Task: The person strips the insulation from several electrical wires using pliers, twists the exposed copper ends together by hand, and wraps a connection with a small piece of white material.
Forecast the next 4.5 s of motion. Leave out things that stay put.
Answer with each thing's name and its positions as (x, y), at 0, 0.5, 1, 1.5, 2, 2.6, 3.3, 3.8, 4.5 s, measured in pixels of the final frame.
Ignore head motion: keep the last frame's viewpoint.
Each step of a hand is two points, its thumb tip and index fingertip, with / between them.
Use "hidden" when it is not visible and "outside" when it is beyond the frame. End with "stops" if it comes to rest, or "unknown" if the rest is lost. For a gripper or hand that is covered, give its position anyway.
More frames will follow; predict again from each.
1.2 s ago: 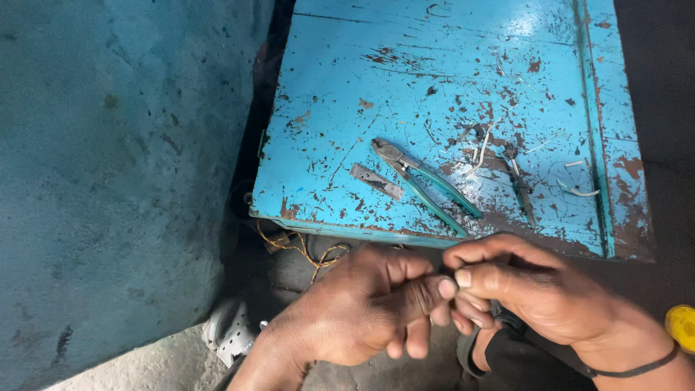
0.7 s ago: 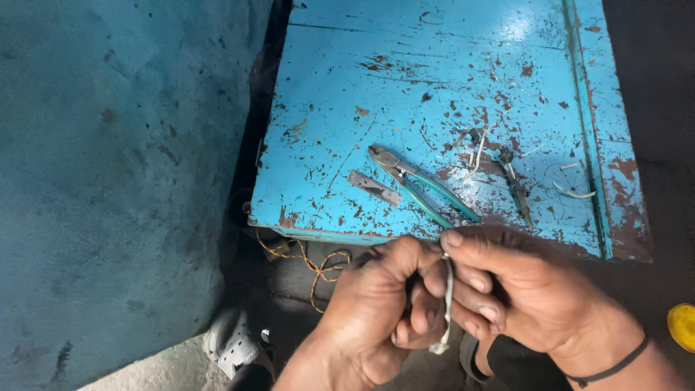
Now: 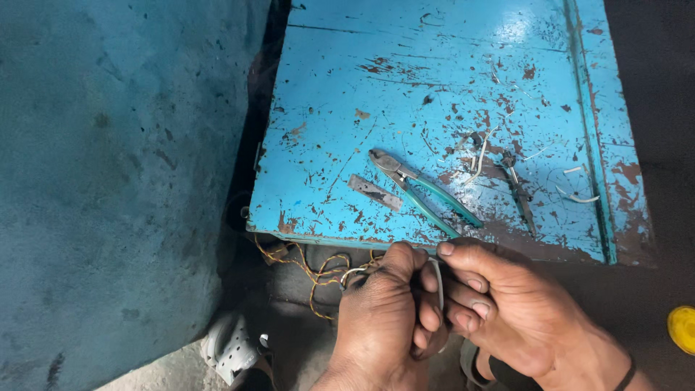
white insulated wire: (438, 277) (444, 270) (452, 271) (438, 258) (434, 249) (436, 249) (442, 232) (436, 248) (447, 238)
left hand: (412, 248)/(425, 282) (436, 237)/(439, 296) (440, 250)/(443, 305) (416, 235)/(421, 284) (410, 236)/(413, 285) (411, 232)/(419, 288) (422, 242)/(412, 246) (429, 251)/(436, 242) (432, 256)/(441, 256)
right hand: (452, 249)/(460, 281) (458, 242)/(475, 292) (474, 258)/(471, 301) (464, 243)/(487, 281) (477, 221)/(466, 266) (474, 248)/(457, 239) (472, 237)/(458, 229) (466, 263)/(471, 261) (464, 250)/(471, 222)

